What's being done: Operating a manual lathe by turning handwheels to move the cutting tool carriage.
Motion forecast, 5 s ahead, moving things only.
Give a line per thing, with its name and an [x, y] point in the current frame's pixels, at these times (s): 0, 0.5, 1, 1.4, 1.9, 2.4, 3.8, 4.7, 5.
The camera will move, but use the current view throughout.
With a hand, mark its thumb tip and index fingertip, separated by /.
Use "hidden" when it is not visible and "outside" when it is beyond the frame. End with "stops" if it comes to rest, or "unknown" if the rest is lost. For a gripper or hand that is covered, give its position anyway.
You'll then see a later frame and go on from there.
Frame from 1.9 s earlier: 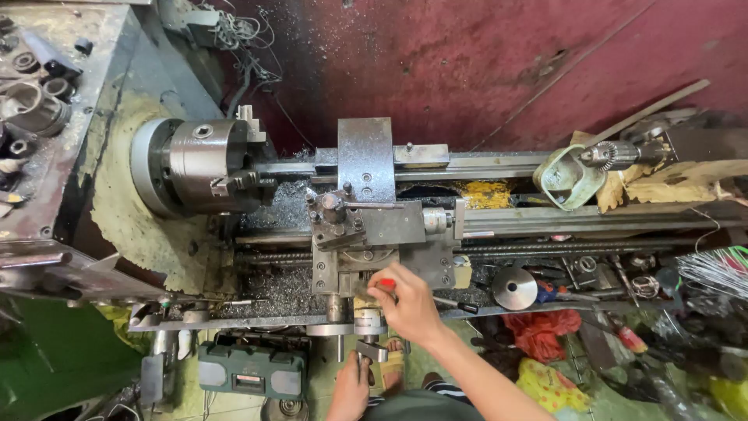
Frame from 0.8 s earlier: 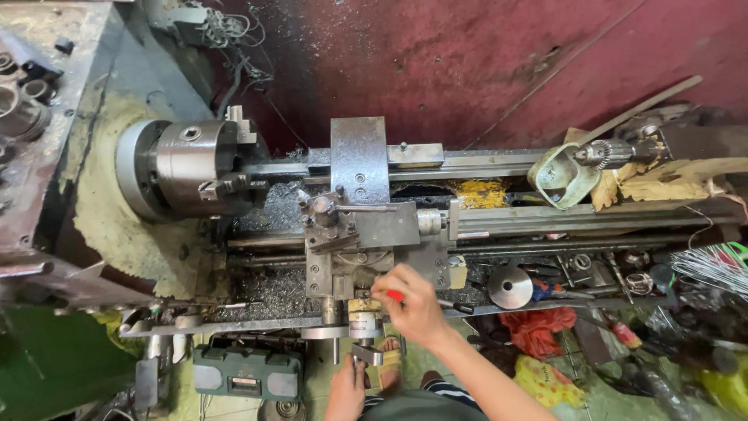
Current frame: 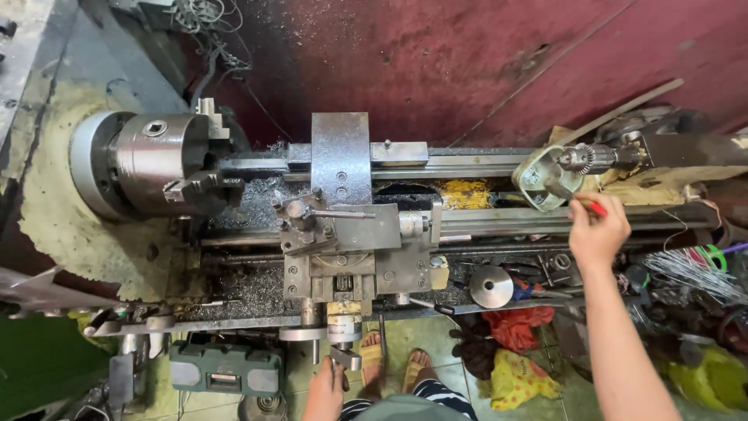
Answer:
red-handled brush: [581, 201] [564, 192] [566, 191] [591, 189] [580, 188] [577, 189] [578, 195] [463, 288] [370, 297]
right hand: [576, 202]/[577, 198] [557, 197]/[554, 194] [556, 196]/[557, 192] [586, 185]/[589, 185] [576, 187]/[575, 186] [571, 190]/[574, 186] [574, 195]/[578, 192] [473, 284]/[464, 287] [367, 302]/[367, 294]

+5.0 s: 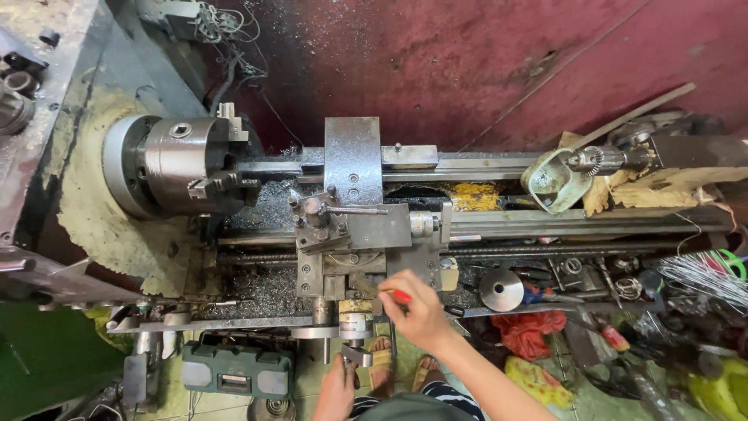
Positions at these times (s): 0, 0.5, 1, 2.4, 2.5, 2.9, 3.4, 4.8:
red-handled brush: [383, 291] [378, 293] [374, 295] [375, 282] [374, 281] [372, 285] [363, 286] [372, 291]
right hand: [380, 296]/[380, 288] [370, 293]/[370, 291] [365, 295]/[364, 291] [366, 286]/[368, 281] [368, 283]/[369, 282] [366, 288]/[367, 286] [362, 284]/[360, 286] [366, 295]/[369, 293]

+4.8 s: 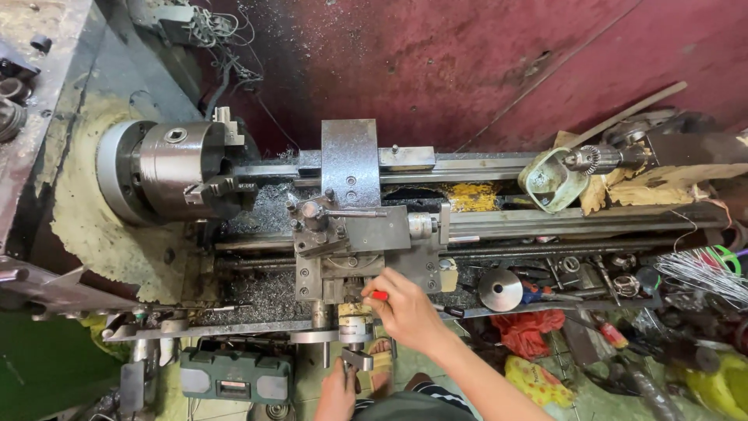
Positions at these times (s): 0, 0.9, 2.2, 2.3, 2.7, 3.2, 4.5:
red-handled brush: [373, 294] [367, 310] [384, 304] [371, 317] [376, 306] [366, 307] [387, 301]
right hand: [367, 298]/[370, 296] [366, 310]/[364, 313] [377, 305]/[377, 305] [362, 315]/[361, 316] [373, 306]/[372, 306] [358, 312]/[357, 310] [382, 300]/[380, 298]

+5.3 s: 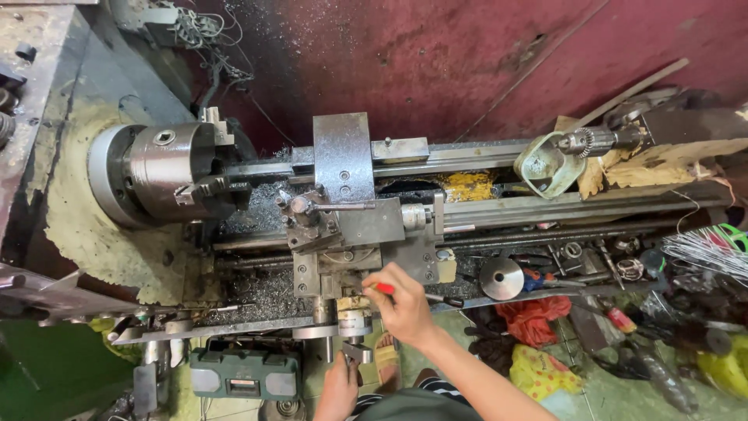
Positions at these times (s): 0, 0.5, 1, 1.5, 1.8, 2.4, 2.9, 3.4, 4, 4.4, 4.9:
red-handled brush: [376, 287] [371, 284] [378, 274] [374, 277] [373, 279] [381, 279] [374, 284] [380, 276] [390, 271] stops
left hand: [355, 362]/[353, 364] [355, 362]/[353, 363] [351, 361]/[350, 366] [340, 371]/[339, 370] [347, 361]/[340, 366] [350, 361]/[342, 367] [342, 365]/[333, 374] [392, 358]/[391, 376] [352, 368]/[354, 383] [384, 364]/[387, 378] [344, 362]/[334, 371]
right hand: [366, 288]/[365, 284] [363, 286]/[363, 285] [372, 276]/[372, 275] [363, 280]/[365, 277] [364, 283]/[370, 284] [374, 277]/[376, 275] [368, 282]/[370, 284] [377, 271]/[379, 274] [388, 264]/[389, 268] stops

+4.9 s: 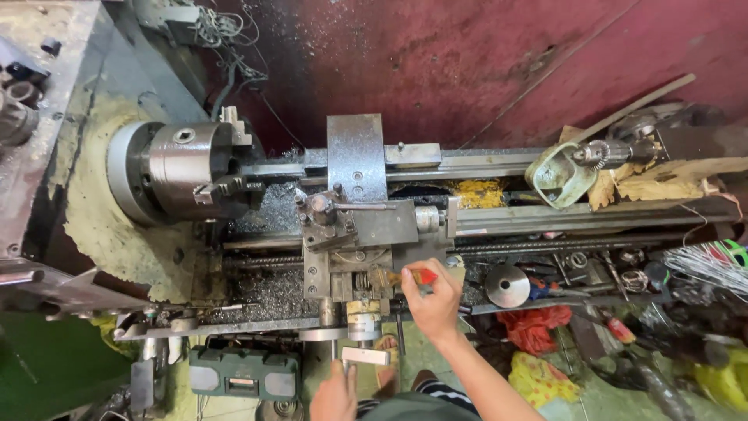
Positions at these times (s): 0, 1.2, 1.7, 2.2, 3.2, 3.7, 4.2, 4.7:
red-handled brush: [408, 276] [385, 290] [380, 295] [392, 285] [394, 281] [402, 278] [381, 283] [385, 270]
left hand: [353, 367]/[342, 375] [381, 371]/[369, 386] [380, 374]/[367, 386] [381, 375]/[366, 387] [382, 374]/[368, 383] [380, 373]/[368, 385] [380, 371]/[371, 386] [380, 371]/[379, 379]
right hand: [406, 269]/[406, 274] [377, 287]/[380, 287] [369, 297]/[370, 296] [379, 288]/[380, 287] [391, 279]/[392, 279] [397, 274]/[398, 276] [370, 281]/[372, 284] [380, 267]/[383, 271]

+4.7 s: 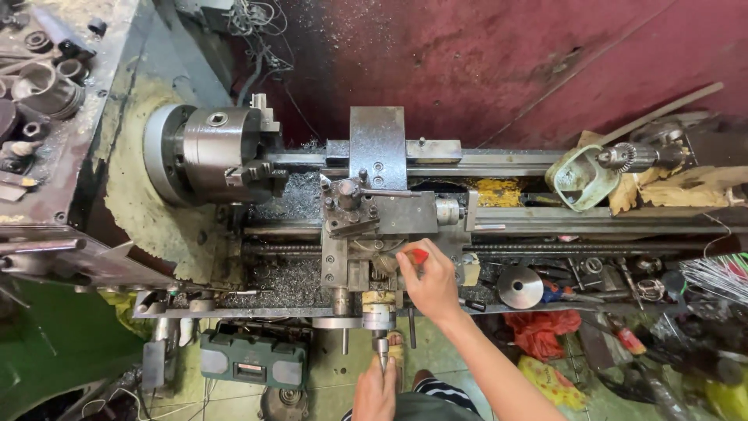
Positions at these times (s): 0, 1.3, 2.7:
red-handled brush: [404, 258] [393, 276] [397, 275]
left hand: [392, 360]/[389, 368] [404, 359]/[405, 354] [403, 358]/[405, 356]
right hand: [400, 255]/[403, 259] [382, 276]/[386, 277] [389, 273]/[390, 276]

